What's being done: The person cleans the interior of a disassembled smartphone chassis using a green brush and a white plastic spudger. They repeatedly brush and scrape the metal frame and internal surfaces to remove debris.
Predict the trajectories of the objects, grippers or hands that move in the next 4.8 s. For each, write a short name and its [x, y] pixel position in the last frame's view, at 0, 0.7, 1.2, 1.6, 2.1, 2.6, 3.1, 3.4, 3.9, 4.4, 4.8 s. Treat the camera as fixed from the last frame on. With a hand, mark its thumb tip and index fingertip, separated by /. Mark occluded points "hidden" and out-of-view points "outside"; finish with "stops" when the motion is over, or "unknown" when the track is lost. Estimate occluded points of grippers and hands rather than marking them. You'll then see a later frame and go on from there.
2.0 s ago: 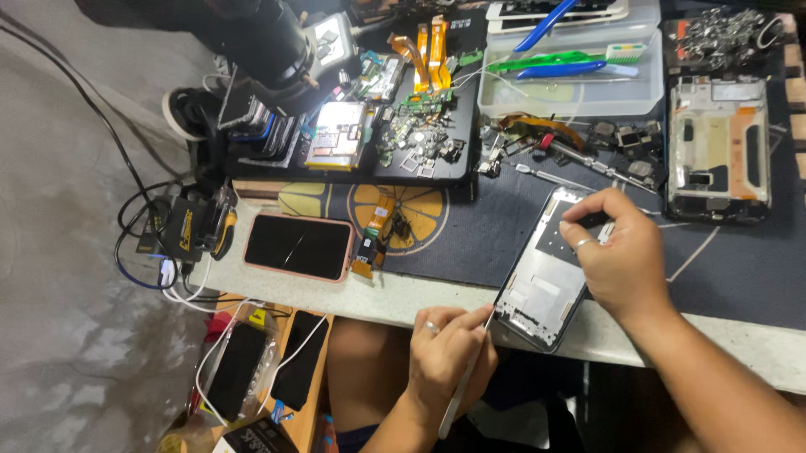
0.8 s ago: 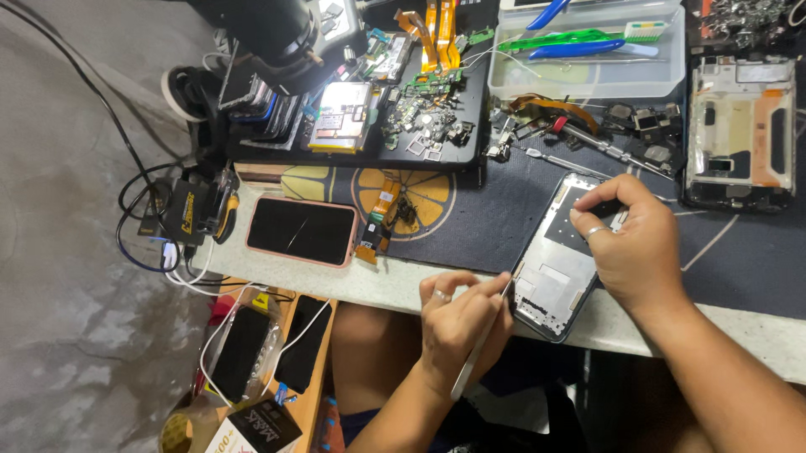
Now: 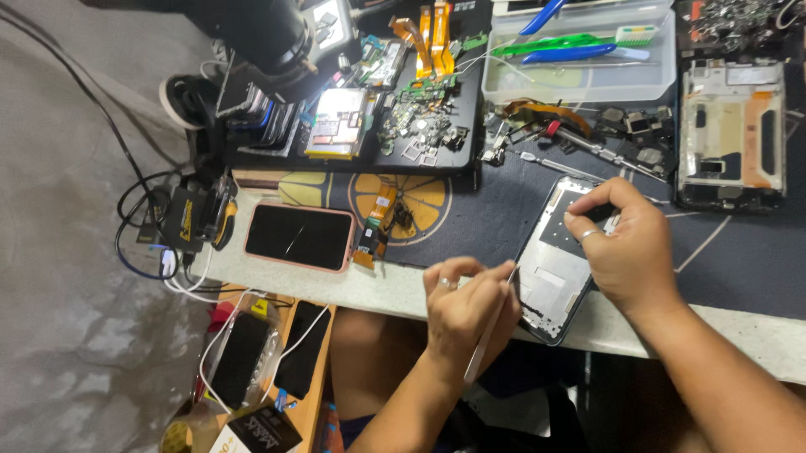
silver tweezers: [490, 327] [496, 311] [500, 308] [484, 301] [479, 317] [476, 333] [490, 321] [515, 270] [511, 276] [506, 281] [502, 284]
left hand: [514, 284]/[503, 293] [519, 280]/[514, 273] [518, 273]/[514, 274] [514, 271]/[504, 276] [508, 283]/[505, 281] [505, 292]/[509, 276] [516, 276]/[516, 275] [539, 234]/[541, 223] [534, 239]/[536, 230] [533, 244]/[535, 232] [527, 249]/[528, 244]

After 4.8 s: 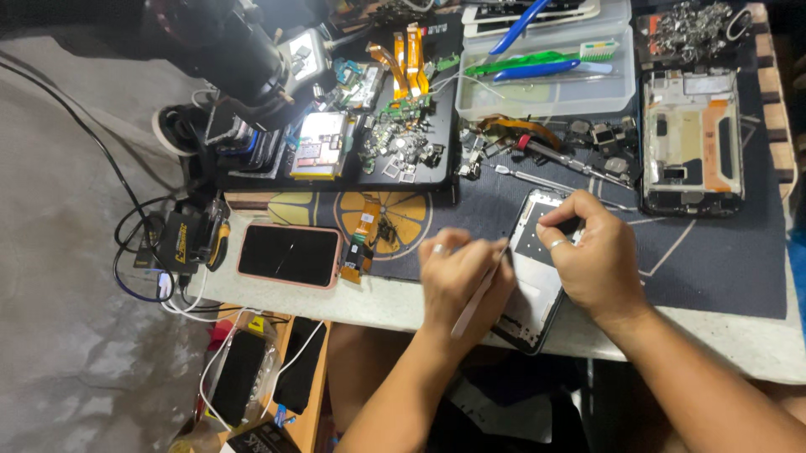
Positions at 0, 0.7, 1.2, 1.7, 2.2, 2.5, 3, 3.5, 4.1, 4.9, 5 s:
silver tweezers: [480, 292] [458, 294] [440, 268] [428, 268] [415, 299] [420, 278] [445, 267] [437, 258] [444, 235] [448, 249] [453, 235]
left hand: [503, 258]/[501, 253] [494, 271]/[484, 275] [484, 263]/[467, 269] [476, 265]/[460, 270] [460, 293]/[451, 294] [464, 276]/[460, 277] [471, 272]/[458, 271] [478, 260]/[463, 262] [482, 244]/[467, 243] [481, 252]/[465, 251] [486, 240]/[472, 238]

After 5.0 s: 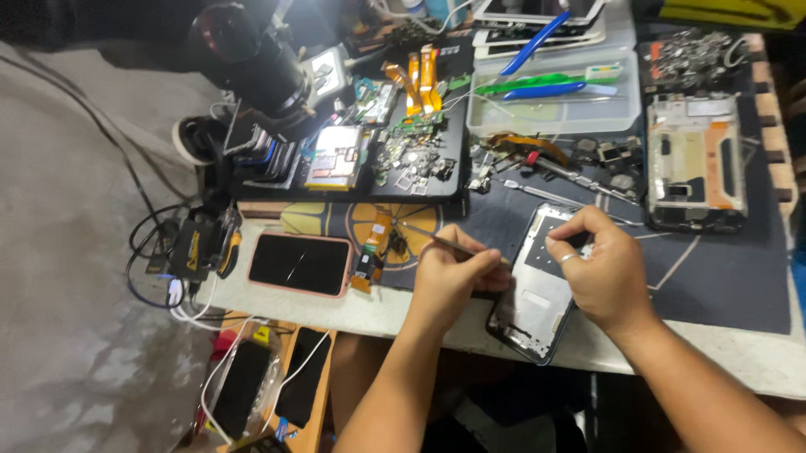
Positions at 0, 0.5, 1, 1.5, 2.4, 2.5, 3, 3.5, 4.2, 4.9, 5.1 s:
silver tweezers: [458, 247] [460, 253] [435, 375] [434, 368] [446, 363] [452, 352] [462, 322] [496, 248] [496, 257] [422, 357] [426, 356]
left hand: [491, 252]/[477, 250] [492, 254]/[476, 253] [468, 350]/[467, 339] [474, 343]/[472, 332] [483, 324]/[481, 319] [485, 313]/[481, 310] [502, 285]/[497, 279] [527, 226]/[517, 229] [525, 233]/[518, 236] [463, 333]/[460, 321] [467, 336]/[465, 322]

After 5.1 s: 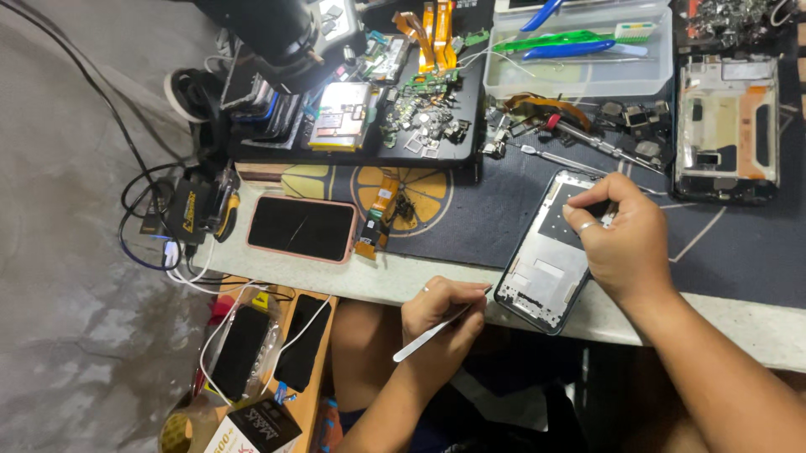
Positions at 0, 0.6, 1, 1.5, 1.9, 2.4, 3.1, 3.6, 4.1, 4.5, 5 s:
silver tweezers: [437, 327] [448, 329] [445, 325] [446, 333] [468, 346] [488, 327] [500, 313] [513, 281] [515, 280] [496, 312] [513, 270]
left hand: [480, 308]/[479, 294] [487, 303]/[485, 296] [488, 302]/[488, 291] [485, 310]/[481, 299] [495, 304]/[492, 299] [510, 281]/[508, 281] [519, 270]/[515, 270] [531, 246]/[529, 243] [534, 236]/[534, 229] [517, 266]/[513, 268] [539, 230]/[536, 233]

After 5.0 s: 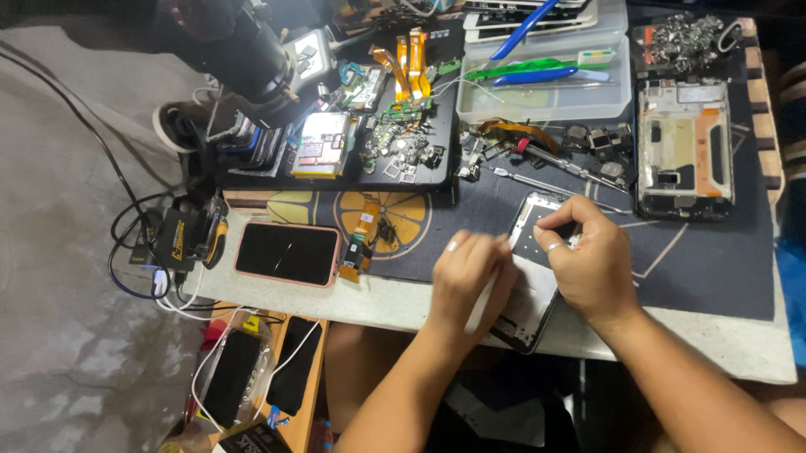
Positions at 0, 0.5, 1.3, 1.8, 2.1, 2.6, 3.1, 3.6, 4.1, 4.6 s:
silver tweezers: [486, 292] [510, 246] [496, 240] [492, 240] [492, 236] [475, 239] [475, 236] [477, 241] [476, 258] [426, 337]
left hand: [509, 252]/[506, 256] [525, 218]/[522, 217] [523, 209]/[517, 210] [522, 212]/[517, 211] [524, 209]/[517, 210] [516, 220]/[509, 212] [518, 217]/[512, 206] [518, 215]/[509, 213] [513, 236]/[501, 234] [469, 315]/[467, 302]

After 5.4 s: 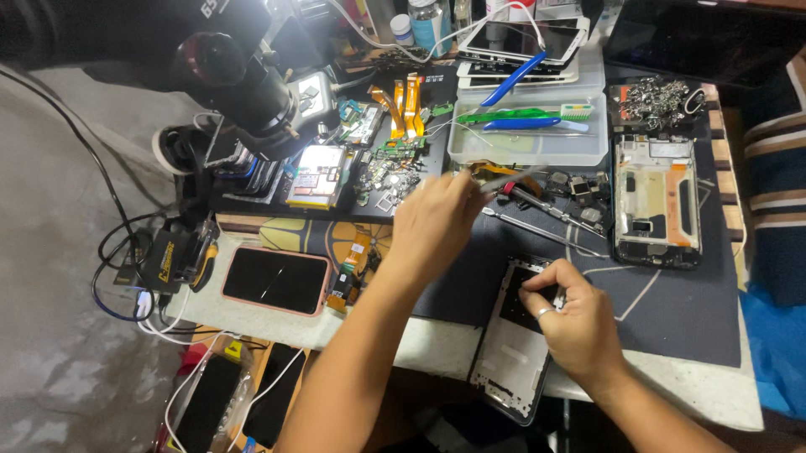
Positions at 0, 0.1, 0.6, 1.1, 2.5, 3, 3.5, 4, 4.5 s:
smartphone chassis with silver plate and black rim: [518, 340] [516, 339] [518, 339] [517, 331] [514, 321] stops
silver tweezers: [510, 179] [514, 161] [528, 145] stops
double-ended metal spudger: [542, 233] [542, 233] [544, 235] [463, 210] [433, 420] [443, 403] [443, 398] [441, 396] [437, 393]
left hand: [487, 198]/[468, 197] [499, 173]/[479, 167] [502, 227]/[502, 224] [454, 225]/[457, 196] [453, 379]/[451, 372] [460, 371]/[458, 360] [460, 363]/[457, 356] [462, 358]/[459, 351] [461, 353]/[457, 348]

